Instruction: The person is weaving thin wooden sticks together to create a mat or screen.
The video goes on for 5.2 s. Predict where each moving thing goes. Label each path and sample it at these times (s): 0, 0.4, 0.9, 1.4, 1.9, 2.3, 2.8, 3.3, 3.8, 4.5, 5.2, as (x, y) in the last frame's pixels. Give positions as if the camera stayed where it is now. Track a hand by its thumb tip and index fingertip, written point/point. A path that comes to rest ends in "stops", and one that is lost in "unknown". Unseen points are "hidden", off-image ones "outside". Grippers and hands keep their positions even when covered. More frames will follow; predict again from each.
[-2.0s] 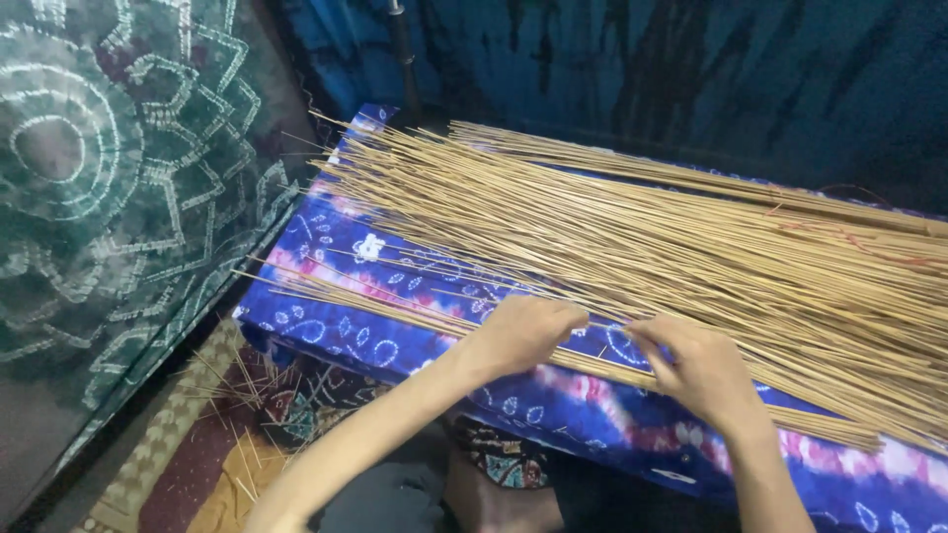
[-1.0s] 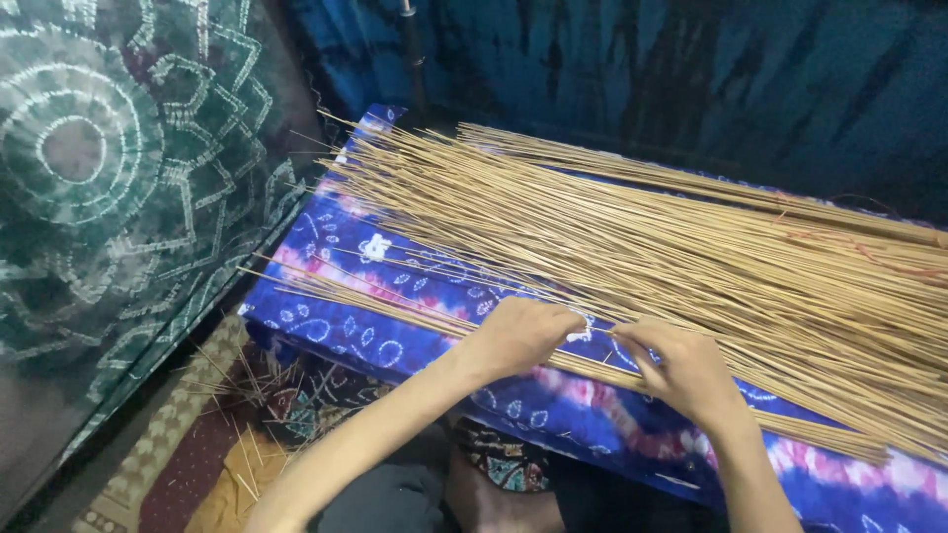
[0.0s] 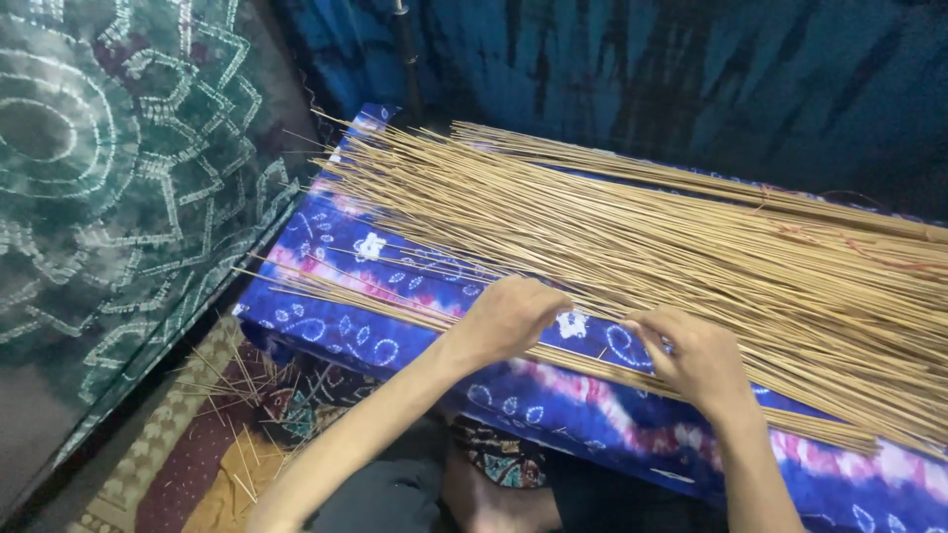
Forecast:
single thin wooden stick: (584, 311) (582, 311) (584, 317) (583, 311) (588, 312) (588, 318) (597, 319) (591, 322) (583, 317) (533, 303) (499, 294)
left hand: (559, 308)/(565, 308) (555, 315)/(558, 313) (566, 322)/(572, 320) (557, 312)/(565, 310) (556, 315)/(570, 318) (569, 318)/(574, 320) (572, 311)/(579, 318) (585, 326)/(592, 329) (587, 322)/(591, 323) (600, 334)/(606, 331) (592, 322)/(594, 320)
right hand: (639, 328)/(634, 325) (634, 329)/(630, 323) (620, 334)/(606, 328) (627, 332)/(615, 325) (631, 336)/(623, 330) (624, 338)/(615, 332) (643, 340)/(632, 332) (630, 343)/(619, 335) (645, 340)/(636, 332) (631, 344)/(623, 340) (656, 339)/(648, 335)

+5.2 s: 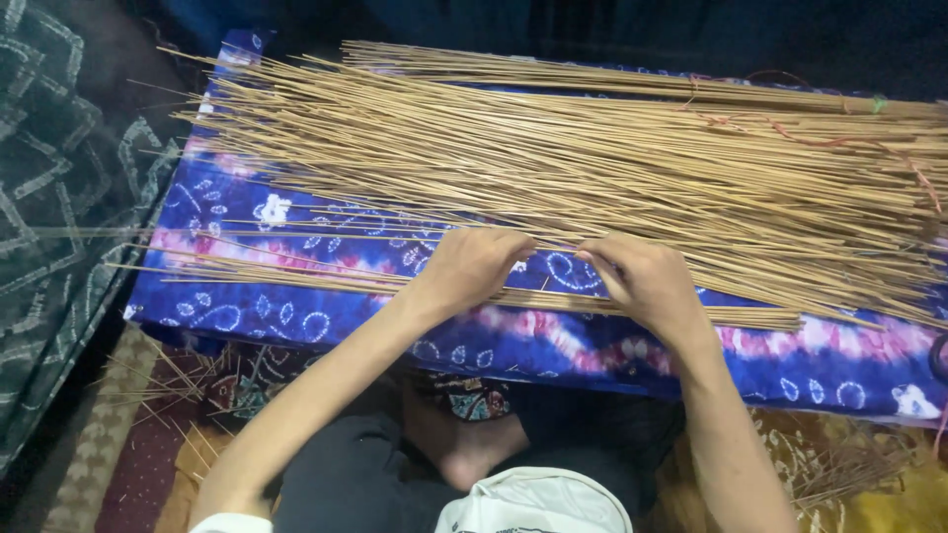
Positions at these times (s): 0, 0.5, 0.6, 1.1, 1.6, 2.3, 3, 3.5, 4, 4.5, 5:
small bundle of thin wooden sticks: (462, 293) (462, 293) (462, 293) (462, 293) (462, 293) (462, 293) (462, 293) (468, 284) (475, 288) (485, 285) (499, 271)
left hand: (524, 251)/(526, 248) (533, 263)/(544, 261) (522, 255)/(531, 253) (534, 263)/(534, 263) (531, 256)/(540, 256) (534, 252)/(539, 257) (542, 269)/(542, 270) (534, 293)/(544, 273) (527, 311)/(542, 291) (544, 312)/(541, 296) (566, 297)/(534, 298)
right hand: (589, 257)/(581, 254) (570, 266)/(560, 265) (589, 262)/(583, 259) (581, 272)/(565, 266) (585, 268)/(568, 263) (595, 269)/(579, 264) (590, 276)/(575, 273) (598, 294)/(593, 288) (602, 320)/(594, 296) (599, 316)/(604, 304) (590, 307)/(620, 295)

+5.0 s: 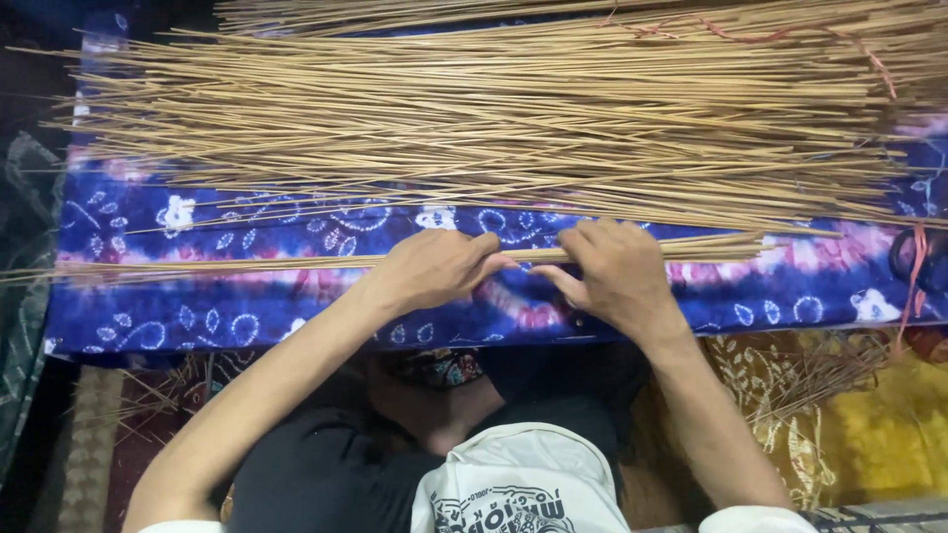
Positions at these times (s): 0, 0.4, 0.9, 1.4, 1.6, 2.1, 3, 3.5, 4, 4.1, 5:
left hand: (506, 260)/(478, 264) (514, 259)/(481, 255) (524, 265)/(486, 254) (529, 264)/(496, 262) (527, 262)/(497, 258) (516, 256)/(494, 255) (499, 255)/(500, 246) (490, 249)/(507, 239) (498, 255)/(485, 252) (510, 261)/(495, 248) (528, 271)/(493, 251)
right hand: (538, 264)/(569, 246) (854, 212)/(699, 189) (805, 211)/(667, 206) (571, 267)/(546, 237) (565, 276)/(547, 237) (565, 257)/(534, 226) (591, 253)/(566, 226) (587, 250)/(565, 225) (590, 240)/(581, 207) (579, 246)/(570, 213) (843, 186)/(706, 135)

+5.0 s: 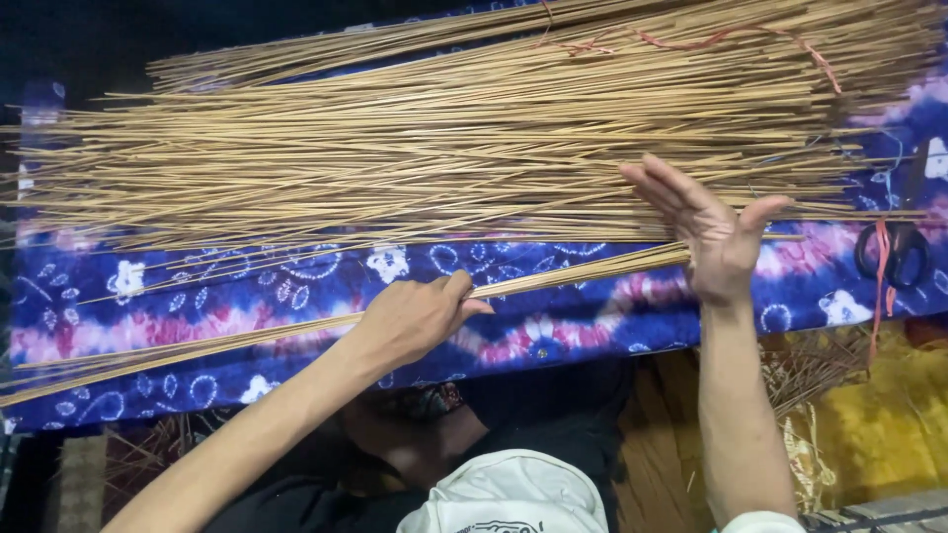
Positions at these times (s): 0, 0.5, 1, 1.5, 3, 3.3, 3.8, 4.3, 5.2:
small bundle of thin wooden sticks: (348, 320) (339, 316) (323, 318) (321, 312) (340, 307) (339, 311) (336, 316) stops
left hand: (489, 312)/(452, 294) (491, 311)/(451, 290) (485, 309)/(438, 290) (488, 297)/(450, 287) (446, 289)/(464, 271) (459, 287)/(456, 277) (456, 283)/(454, 278) (469, 295)/(461, 269) (392, 215)/(416, 213)
right hand: (781, 212)/(647, 163) (780, 205)/(626, 184) (818, 192)/(666, 160) (495, 282)/(490, 256) (506, 277)/(486, 256) (502, 284)/(480, 265) (500, 281)/(482, 265) (502, 284)/(483, 266) (519, 262)/(512, 228)

